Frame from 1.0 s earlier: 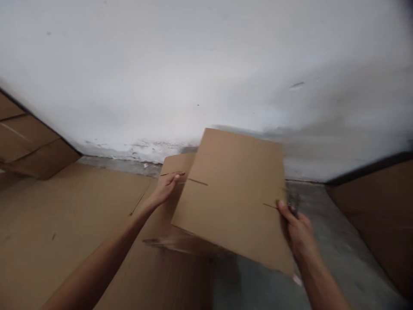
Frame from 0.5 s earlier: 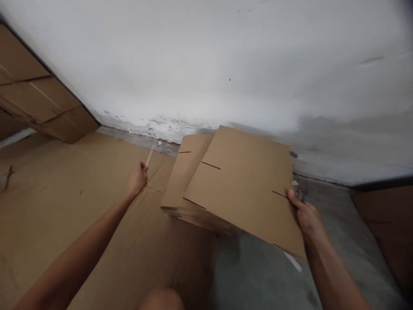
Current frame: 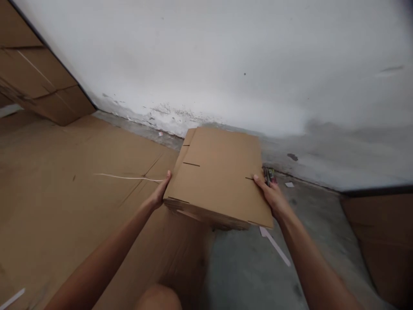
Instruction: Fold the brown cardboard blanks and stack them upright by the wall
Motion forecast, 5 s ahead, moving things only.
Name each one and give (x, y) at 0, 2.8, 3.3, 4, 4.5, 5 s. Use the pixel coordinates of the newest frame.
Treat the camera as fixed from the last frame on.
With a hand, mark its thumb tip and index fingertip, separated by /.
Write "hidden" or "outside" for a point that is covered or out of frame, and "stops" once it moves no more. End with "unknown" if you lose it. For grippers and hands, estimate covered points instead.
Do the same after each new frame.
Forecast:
bundle of brown cardboard blanks: (219, 179) (197, 181) (271, 223) outside outside outside
small black thread snips: (268, 177) hidden hidden outside outside outside
white packing string: (129, 177) hidden (168, 194) stops
left hand: (170, 172)/(183, 180) (200, 152)/(198, 132) unknown

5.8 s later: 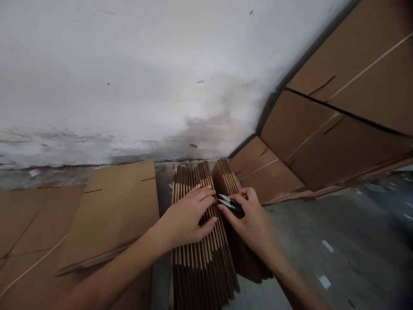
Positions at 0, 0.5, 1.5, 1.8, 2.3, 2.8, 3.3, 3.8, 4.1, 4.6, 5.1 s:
small black thread snips: (231, 205) (230, 204) (223, 219) (228, 227) (221, 234) (214, 240) (211, 241) (210, 241) (210, 243) stops
left hand: (216, 219)/(221, 204) (208, 213)/(219, 204) (199, 204)/(204, 190) (198, 202)/(194, 180) (197, 206)/(194, 185) (192, 207)/(194, 184) (183, 209)/(194, 187) (189, 209)/(191, 176) (192, 210)/(181, 166) (190, 209)/(178, 166) (190, 210)/(178, 166)
right hand: (225, 205)/(229, 203) (226, 207)/(225, 202) (222, 216)/(214, 217) (223, 217)/(214, 219) (224, 224)/(206, 222) (221, 229)/(207, 233) (225, 234)/(187, 220) (220, 228)/(196, 227) (223, 236)/(189, 225) (224, 238)/(185, 225) (221, 235)/(191, 228)

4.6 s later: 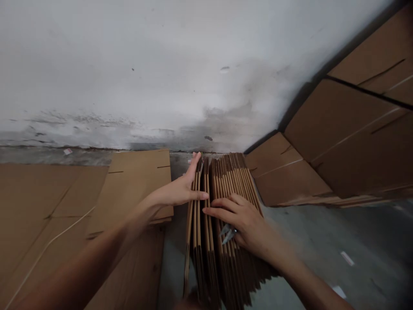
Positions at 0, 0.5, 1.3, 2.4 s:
bundle of brown cardboard blanks: (226, 231) (226, 231) (225, 227) (227, 221)
small black thread snips: (228, 233) (227, 233) (220, 245) (217, 242)
single brown cardboard blank: hidden hidden (193, 242) (90, 170)
left hand: (211, 197)/(199, 154) (210, 197)/(198, 154) (199, 176)/(196, 159) (76, 102)/(92, 91)
right hand: (243, 229)/(204, 211) (240, 226)/(210, 215) (233, 232)/(202, 225) (235, 236)/(203, 227)

